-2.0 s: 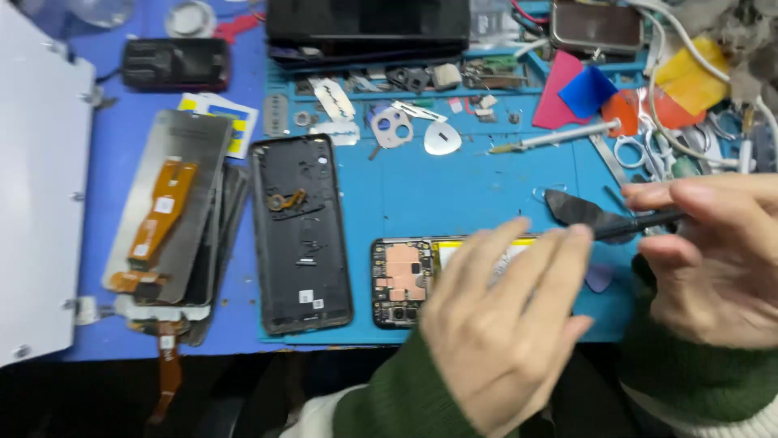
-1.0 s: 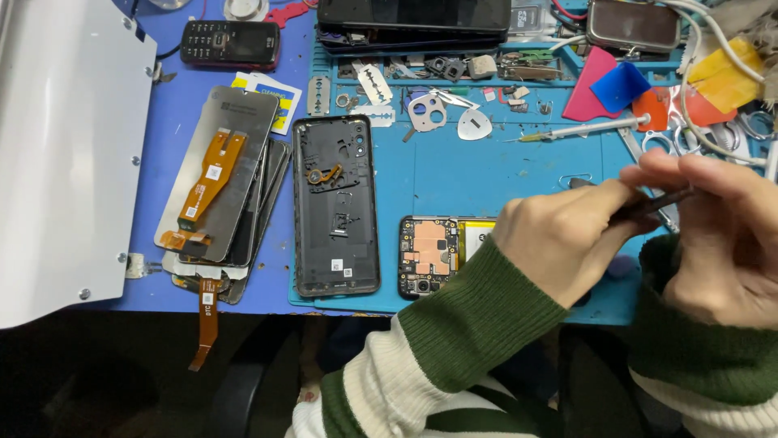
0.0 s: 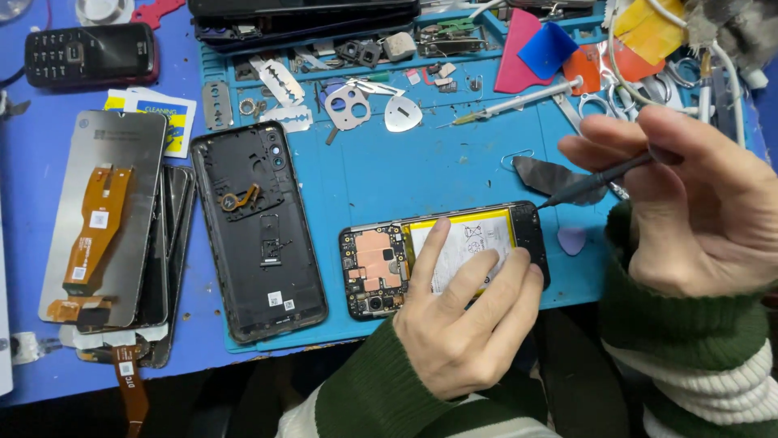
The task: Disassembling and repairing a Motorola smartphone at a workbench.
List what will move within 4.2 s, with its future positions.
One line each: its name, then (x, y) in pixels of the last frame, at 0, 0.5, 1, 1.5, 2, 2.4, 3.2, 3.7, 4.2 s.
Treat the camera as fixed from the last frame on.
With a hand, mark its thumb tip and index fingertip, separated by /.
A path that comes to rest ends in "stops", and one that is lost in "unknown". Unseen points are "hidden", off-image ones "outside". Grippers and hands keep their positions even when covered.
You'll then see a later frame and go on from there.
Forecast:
slim dark gray precision screwdriver: (608, 176) (612, 184) (606, 172) (614, 176) (643, 165) (579, 235) (611, 215) (630, 204) (647, 177)
left hand: (529, 282)/(532, 273) (526, 281)/(531, 272) (525, 285)/(529, 275) (529, 275)/(530, 273) (549, 324)/(531, 270) (533, 286)/(532, 279) (538, 282)/(547, 285) (549, 295)/(547, 291) (542, 283)/(543, 275)
right hand: (646, 167)/(662, 117) (668, 158)/(681, 115) (661, 162)/(673, 104) (653, 154)/(686, 102) (635, 184)/(612, 146) (589, 217)/(542, 195) (543, 208)/(542, 229) (591, 212)/(566, 163) (662, 160)/(640, 144)

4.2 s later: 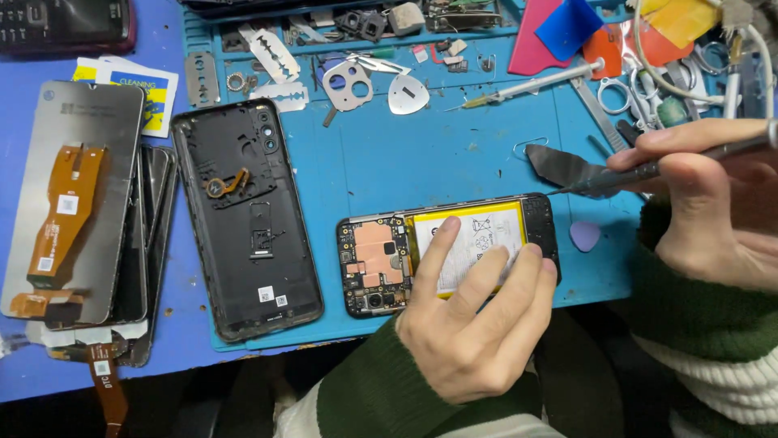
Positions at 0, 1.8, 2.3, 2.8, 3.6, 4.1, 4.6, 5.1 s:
slim dark gray precision screwdriver: (656, 168) (611, 243) (611, 243) (611, 243) (611, 243) (611, 243) (605, 242) (598, 241)
brown-handled screwdriver with gold collar: hidden hidden hidden (758, 96) (647, 159) (582, 171) (420, 195) (446, 220)
left hand: (545, 279)/(546, 270) (563, 298)/(555, 267) (560, 287)/(551, 279) (543, 267)/(541, 263) (549, 297)/(521, 240) (382, 234)/(386, 267) (275, 252)/(271, 242) (473, 275)/(466, 276)

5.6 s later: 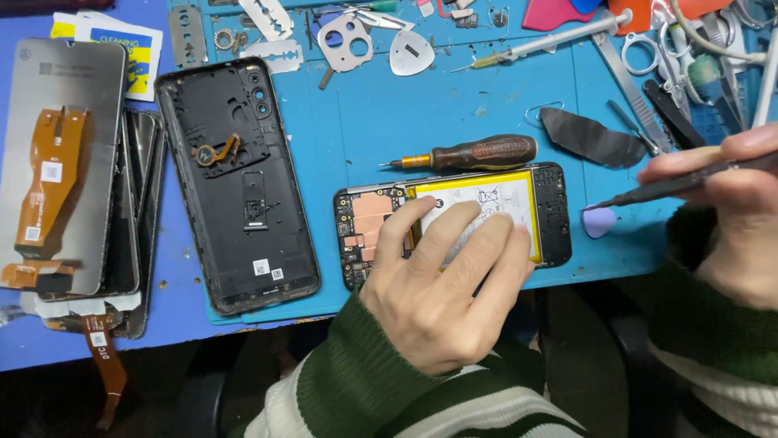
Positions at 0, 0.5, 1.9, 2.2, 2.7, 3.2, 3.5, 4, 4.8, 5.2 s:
slim dark gray precision screwdriver: (687, 181) (669, 174) (609, 187) (625, 194) (633, 195) (634, 193) (654, 187) (653, 188) (665, 186) (659, 214)
left hand: (518, 237)/(515, 240) (513, 234)/(512, 237) (647, 206)/(612, 173) (626, 224)/(650, 175) (645, 225)/(657, 185) (630, 217)/(640, 181) (647, 295)/(643, 226) (558, 304)/(559, 286) (538, 291)/(544, 278) (556, 251)/(522, 244)
right hand: (738, 161)/(723, 144) (707, 152)/(702, 131) (661, 149)/(654, 119) (676, 169)/(673, 133) (695, 167)/(691, 131) (678, 192)/(687, 123) (712, 166)/(737, 111) (724, 168)/(745, 126) (668, 198)/(679, 145) (709, 197)/(677, 173)

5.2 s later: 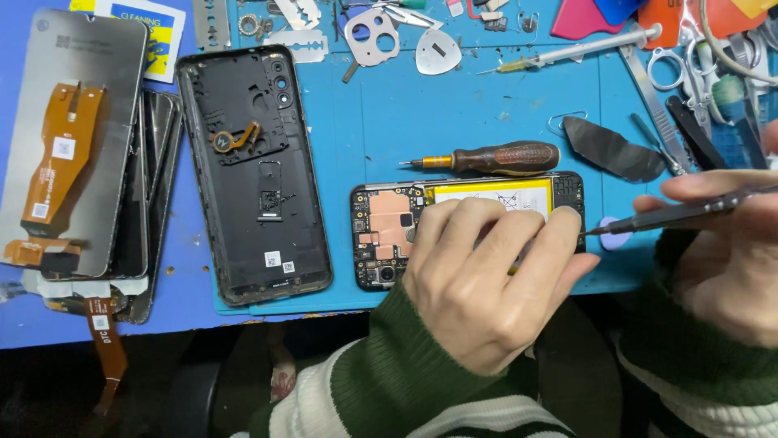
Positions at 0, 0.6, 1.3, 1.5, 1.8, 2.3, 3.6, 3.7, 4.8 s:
slim dark gray precision screwdriver: (681, 213) (675, 152) (683, 157) (684, 155) (698, 206) (713, 148) (660, 169) (658, 160) (684, 141)
left hand: (599, 240)/(561, 231) (308, 197)/(305, 204) (503, 228)/(508, 233) (542, 180)/(558, 201) (634, 186)/(651, 168) (655, 200)/(649, 128) (644, 187)/(663, 151) (650, 168)/(662, 147) (548, 307)/(563, 276)
right hand: (740, 197)/(704, 172) (687, 173)/(719, 93) (630, 227)/(721, 57) (706, 149)/(730, 43) (693, 176)/(667, 129) (714, 129)/outside (682, 116)/(720, 104) (689, 104)/(730, 92) (645, 123)/(751, 56)

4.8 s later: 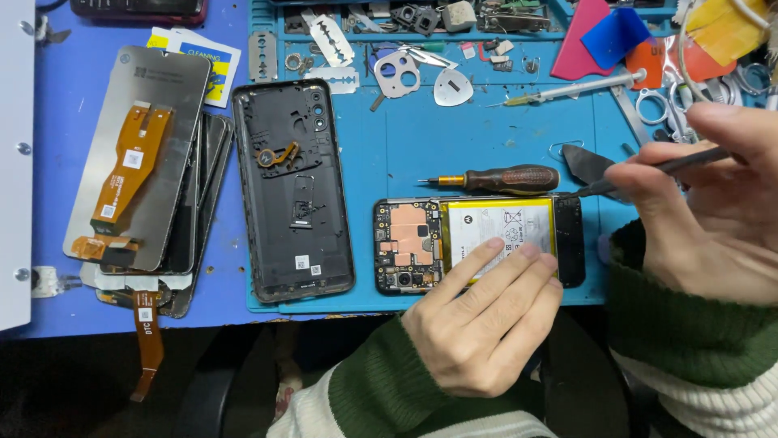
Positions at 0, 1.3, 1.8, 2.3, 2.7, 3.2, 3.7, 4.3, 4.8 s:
slim dark gray precision screwdriver: (656, 172) (644, 173) (646, 177) (642, 164) (649, 165) (645, 160) (659, 179) (680, 208) (675, 240)
left hand: (544, 305)/(557, 282) (531, 299)/(544, 285) (532, 293)/(543, 286) (531, 293)/(543, 286) (536, 294)/(544, 287) (536, 297)/(547, 287) (547, 303)/(544, 285) (472, 230)/(448, 256) (358, 213)/(351, 206)
right hand: (624, 157)/(702, 105) (672, 177)/(685, 118) (687, 163)/(709, 100) (700, 154)/(698, 96) (690, 155)/(707, 94) (699, 162)/(700, 82) (745, 164)/(727, 116) (729, 200)/(725, 171) (761, 226)/(725, 206)

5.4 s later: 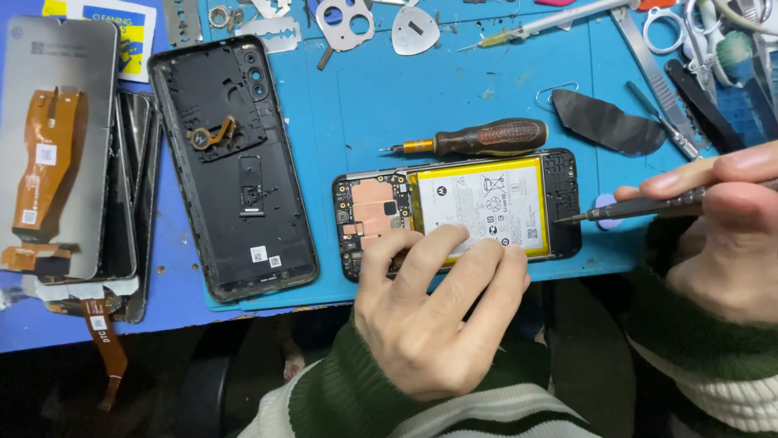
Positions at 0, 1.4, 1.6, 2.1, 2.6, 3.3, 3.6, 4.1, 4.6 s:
slim dark gray precision screwdriver: (663, 204) (629, 214) (596, 237) (623, 220) (627, 220) (656, 208) (653, 201) (657, 205) (667, 195)
left hand: (520, 252)/(508, 260) (622, 238)/(624, 219) (627, 258)/(649, 197) (623, 351)/(588, 234) (563, 327)/(573, 306) (548, 305)/(571, 265) (548, 293)/(566, 269) (543, 291)/(559, 272) (543, 295)/(554, 276)
right hand: (744, 197)/(723, 169) (628, 233)/(664, 165) (635, 227)/(653, 178) (675, 225)/(658, 154) (649, 223)/(685, 167) (721, 203)/(753, 149) (742, 212)/(758, 146) (722, 210)/(682, 179) (753, 185)/(727, 128)

